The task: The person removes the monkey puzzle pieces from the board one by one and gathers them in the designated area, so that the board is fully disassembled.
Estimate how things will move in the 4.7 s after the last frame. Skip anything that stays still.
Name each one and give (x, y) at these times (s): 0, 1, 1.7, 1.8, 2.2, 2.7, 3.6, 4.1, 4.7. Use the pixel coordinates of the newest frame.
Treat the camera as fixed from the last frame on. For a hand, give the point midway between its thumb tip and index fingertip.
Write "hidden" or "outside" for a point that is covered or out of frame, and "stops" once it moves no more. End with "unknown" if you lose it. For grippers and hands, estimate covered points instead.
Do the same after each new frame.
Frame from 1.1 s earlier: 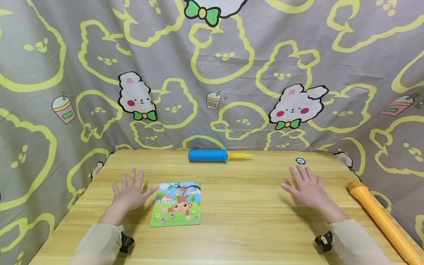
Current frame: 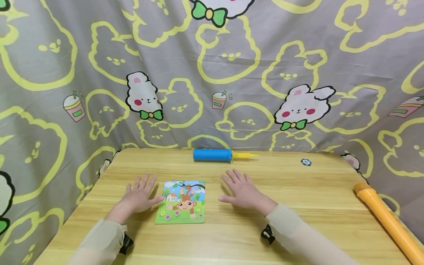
monkey puzzle board: (182, 202) (183, 202) (194, 203) (198, 203) (215, 203) (236, 207) (238, 210) stops
puzzle piece with cloud and leaves: (172, 187) (172, 187) (172, 187) (172, 187) (172, 187) (172, 187) (172, 187) (172, 187) (223, 193)
left hand: (158, 188) (164, 202) (176, 203) (179, 203) (197, 204) (218, 207) (220, 207) (219, 200) unknown

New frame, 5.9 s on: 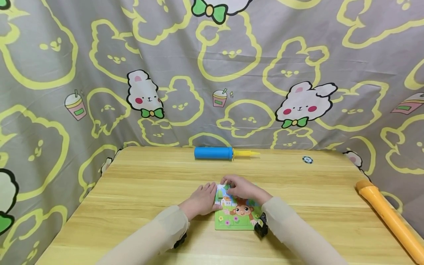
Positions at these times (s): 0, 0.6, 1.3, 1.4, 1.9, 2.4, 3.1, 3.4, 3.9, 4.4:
puzzle piece with cloud and leaves: (226, 190) (241, 181) (272, 182) stops
right hand: (223, 190) (244, 178) (276, 178) (276, 179) (276, 180) (277, 180) (251, 181) (239, 191) (232, 196) (231, 197)

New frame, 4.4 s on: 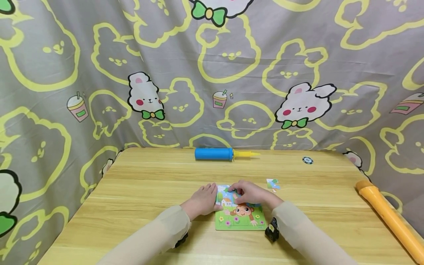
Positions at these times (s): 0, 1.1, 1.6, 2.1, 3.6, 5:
puzzle piece with branch and monkey tail: (236, 192) (238, 191) (240, 190) (244, 183) (299, 184) (300, 184)
right hand: (231, 197) (233, 192) (240, 188) (251, 183) (304, 181) (268, 181)

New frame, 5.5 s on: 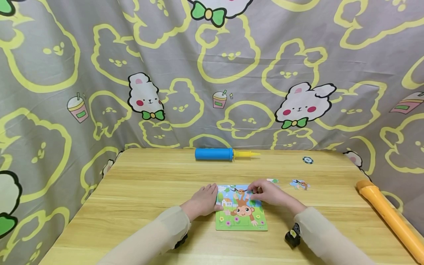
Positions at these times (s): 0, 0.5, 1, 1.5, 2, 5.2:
puzzle piece with dark curved branch: (252, 191) (252, 191) (253, 193) (250, 192) (252, 191) (326, 187)
right hand: (250, 196) (248, 202) (248, 202) (246, 196) (247, 193) (324, 177)

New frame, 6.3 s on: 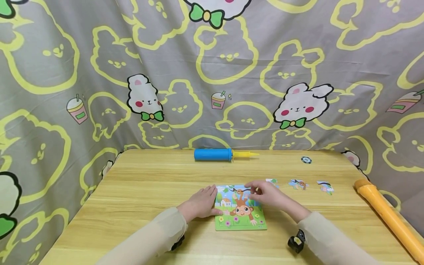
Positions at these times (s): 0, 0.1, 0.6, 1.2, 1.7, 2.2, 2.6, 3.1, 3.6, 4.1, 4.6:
puzzle piece with little house: (225, 205) (225, 205) (225, 205) (225, 205) (225, 205) (228, 205) (240, 197) (270, 202) (281, 208) stops
right hand: (247, 193) (242, 196) (229, 205) (228, 209) (229, 207) (230, 201) (243, 195) (275, 198) (284, 204) (284, 203) (275, 197)

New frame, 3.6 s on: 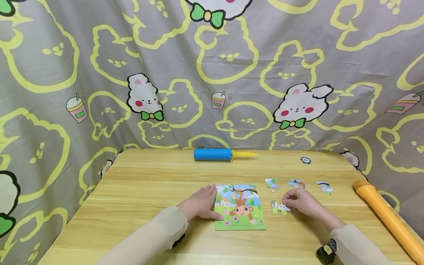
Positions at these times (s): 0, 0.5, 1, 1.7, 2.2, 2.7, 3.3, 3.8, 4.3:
puzzle piece with monkey face: (240, 208) (240, 208) (240, 208) (240, 208) (240, 208) (239, 206) (241, 206) (242, 205) (266, 200)
right hand: (283, 204) (284, 203) (275, 197) (242, 202) (237, 206) (237, 207) (237, 199) (243, 199) (271, 194)

